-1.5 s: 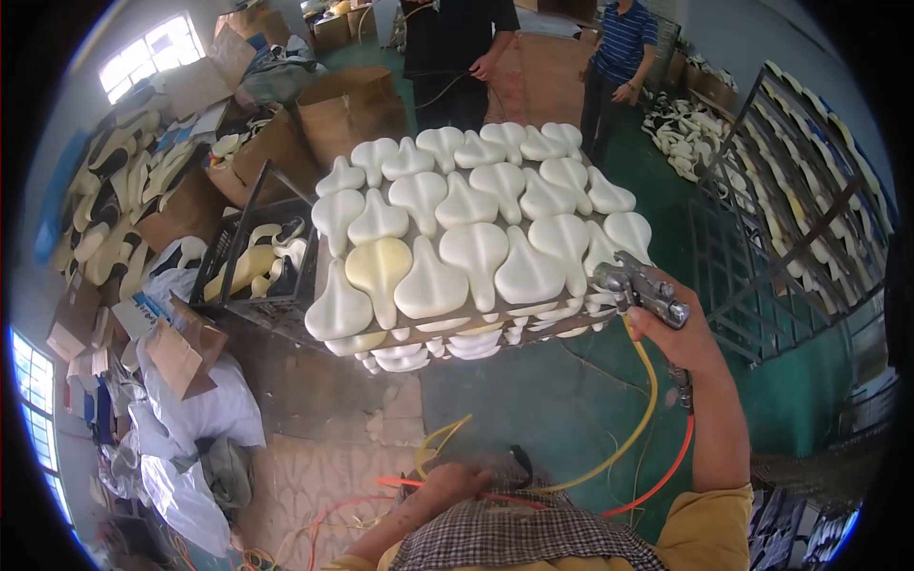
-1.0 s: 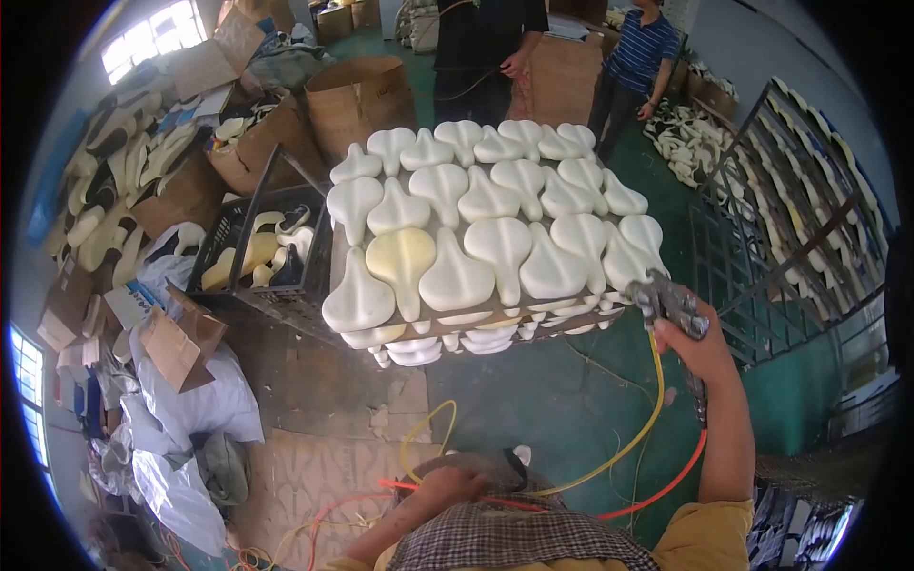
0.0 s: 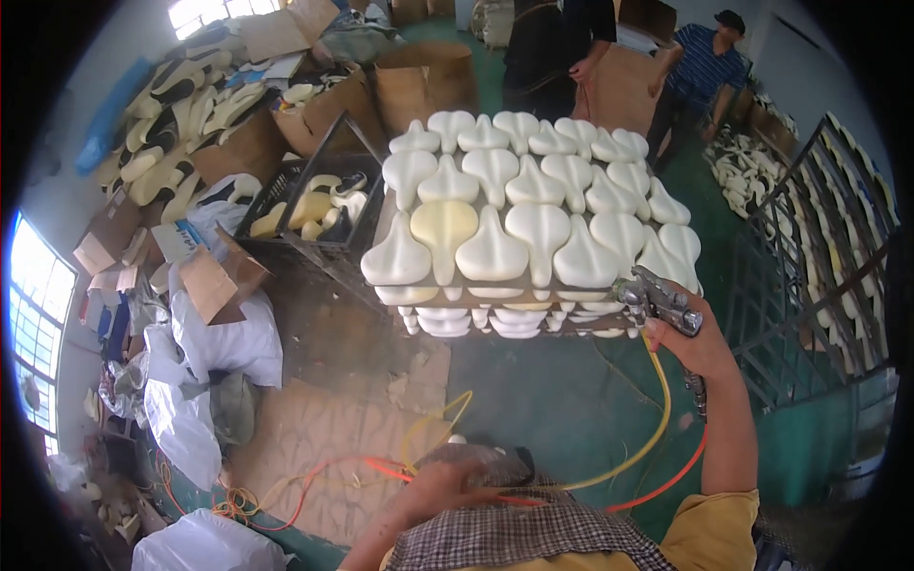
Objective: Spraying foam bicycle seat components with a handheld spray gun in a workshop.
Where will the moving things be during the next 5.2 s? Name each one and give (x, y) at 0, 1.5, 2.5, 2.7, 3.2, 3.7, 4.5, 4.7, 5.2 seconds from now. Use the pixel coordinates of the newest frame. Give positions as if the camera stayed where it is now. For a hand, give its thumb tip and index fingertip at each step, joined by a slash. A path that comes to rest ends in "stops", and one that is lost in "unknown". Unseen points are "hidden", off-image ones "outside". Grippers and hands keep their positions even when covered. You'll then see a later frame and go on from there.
metal spray gun: (660, 300) (524, 274) (476, 292) (474, 319) (553, 292) (757, 406) (771, 384) (768, 363) (768, 347)
yellow and orange hoses: (550, 492) (489, 495) (466, 498) (464, 496) (516, 473) (580, 455) (691, 347) (707, 337) (736, 342)
wooden board loaded with foam seats: (526, 208) (526, 208) (526, 208) (526, 208) (526, 208) (526, 208) (545, 220) (552, 219) (589, 212)
left hand: (491, 492)/(484, 474) (440, 495)/(437, 478) (424, 497)/(423, 480) (431, 496)/(430, 478) (486, 473)/(485, 453) (553, 383)/(547, 388) (510, 293)/(508, 291) (524, 275)/(524, 273) (575, 228)/(577, 228)
right hand: (646, 331)/(640, 293) (519, 300)/(512, 260) (465, 335)/(464, 287) (468, 349)/(466, 294) (545, 327)/(534, 275) (748, 417)/(744, 406) (766, 388)/(764, 382) (763, 365)/(763, 359) (765, 345)/(763, 340)

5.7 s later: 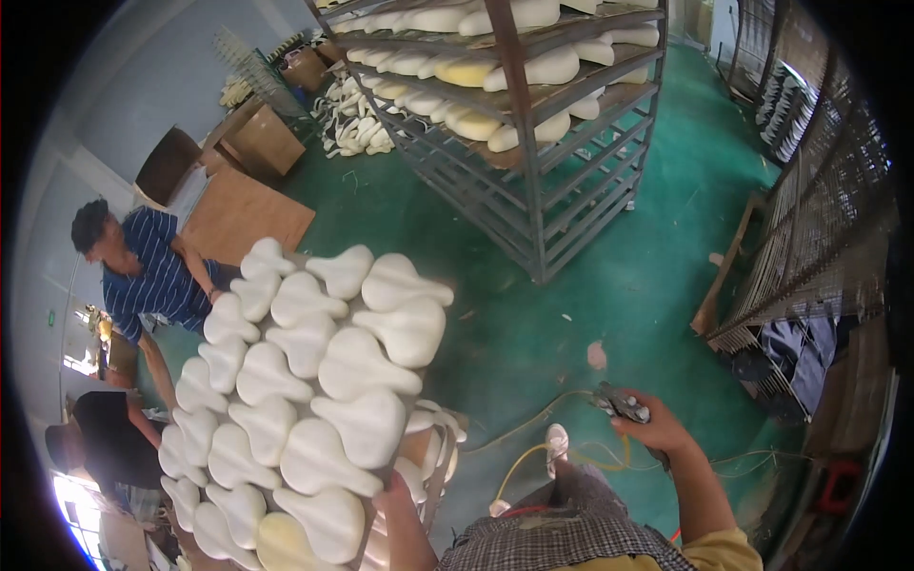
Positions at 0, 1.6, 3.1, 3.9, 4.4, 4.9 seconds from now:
metal spray gun: (623, 405) (396, 285) (392, 325) (330, 408) (326, 454) (313, 518)
yellow and orange hoses: (550, 457) (386, 500) (535, 417) (543, 519) (511, 544) (507, 563)
wooden board loaded with foam seats: (300, 400) (461, 181) stops
left hand: (358, 474)/(358, 460) (452, 447)/(446, 445) (504, 416)/(529, 405) (505, 564)/(510, 559) outside outside
right hand: (612, 428)/(609, 400) (469, 277)/(372, 274) (405, 344)/(398, 328) (345, 430)/(319, 406) (344, 477)/(316, 451) (325, 533)/(302, 510)

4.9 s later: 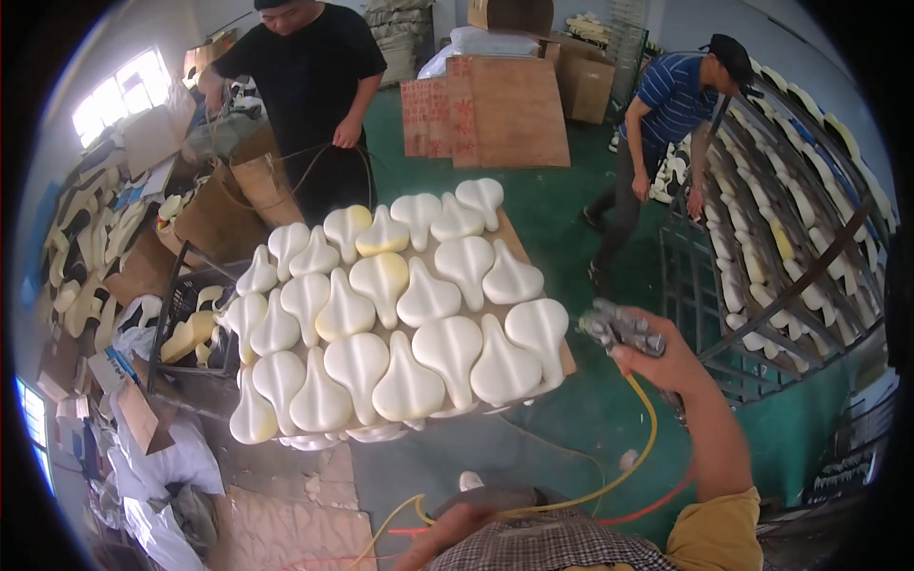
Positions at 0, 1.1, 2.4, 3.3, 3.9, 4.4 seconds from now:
metal spray gun: (623, 330) (706, 440) (640, 477) (564, 443) (563, 415) (598, 466)
yellow and orange hoses: (557, 507) (579, 536) outside (484, 560) (491, 555) (515, 569)
left hand: (497, 520)/(497, 517) (519, 555)/(517, 548) (447, 567)/(451, 561) (406, 563)/(413, 558) (420, 570)/(423, 560) outside
right hand: (617, 348)/(608, 316) (699, 456)/(699, 420) (626, 499)/(629, 460) (545, 466)/(549, 424) (551, 437)/(551, 393) (581, 494)/(582, 451)

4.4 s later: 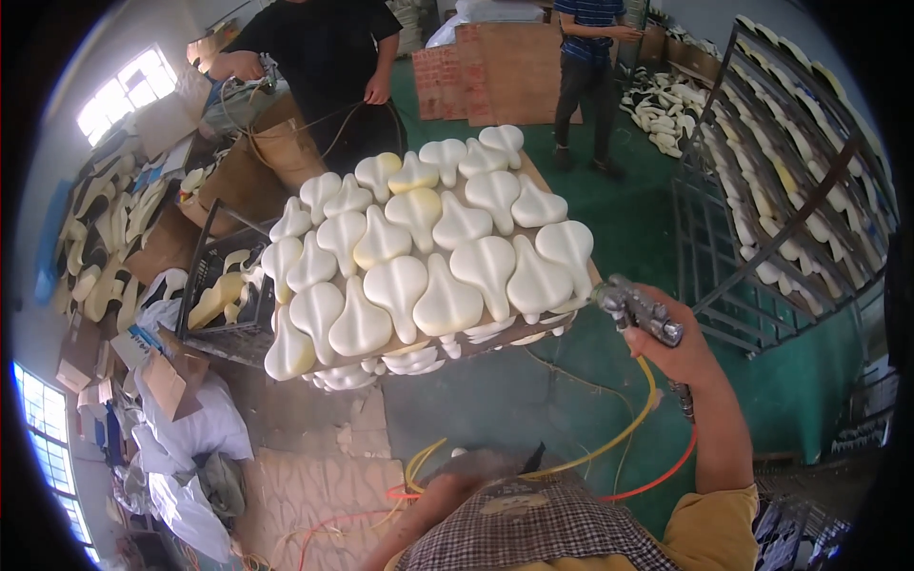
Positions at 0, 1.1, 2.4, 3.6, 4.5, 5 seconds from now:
metal spray gun: (640, 310) (549, 289) (608, 370) (513, 340) outside (157, 474)
yellow and orange hoses: (564, 471) (518, 474) (491, 409) (431, 405) (180, 516) (149, 424)
cream foam seat pad: (447, 303) (447, 303) (439, 301) (329, 358) (135, 416) (142, 337)
left hand: (484, 492)/(486, 484) (435, 495)/(442, 487) (448, 334)/(448, 339) (343, 383)/(339, 377) (185, 449)/(185, 434) (181, 381)/(187, 365)
right hand: (629, 341)/(623, 298) (544, 313)/(537, 281) (604, 385)/(603, 374) (511, 358)/(507, 340) outside (172, 483)/(142, 471)

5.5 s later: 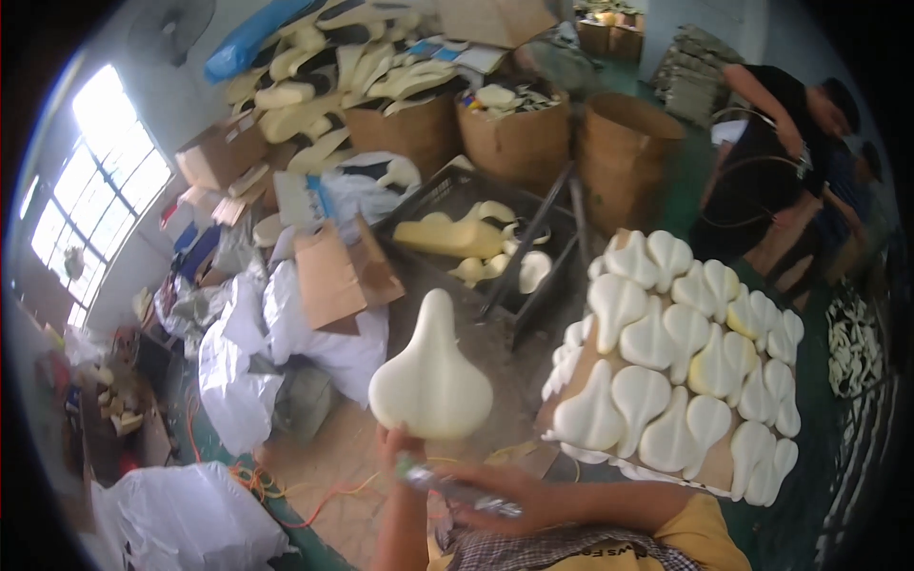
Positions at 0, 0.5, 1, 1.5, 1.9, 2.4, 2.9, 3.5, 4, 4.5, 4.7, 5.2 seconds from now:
metal spray gun: (457, 490) (685, 392) (718, 459) (719, 511) (690, 489) (295, 452) outside hidden hidden hidden hidden hidden
yellow and orange hoses: (504, 503) (472, 463) (538, 496) (537, 485) (496, 431) (398, 374) hidden hidden hidden hidden hidden hidden
cream foam seat pad: (431, 380) (441, 355) (540, 380) (453, 325) (418, 312) (459, 275) (398, 438) outside hidden hidden hidden hidden
black plastic seat base: hidden hidden hidden hidden hidden hidden (343, 461) outside hidden hidden hidden hidden
left hand: (404, 424)/(401, 402) (401, 398)/(405, 375) (482, 411)/(494, 383) (414, 362)/(422, 345) (396, 320)/(396, 322) (427, 303)/(424, 298) (410, 524)/(397, 515) outside unknown
right hand: (472, 512)/(443, 474) (644, 414)/(635, 402) (708, 477)/(701, 469) (722, 515)/(717, 507) (676, 464)/(676, 457) (315, 455)/(289, 412) (398, 439)/(374, 413) outside unknown

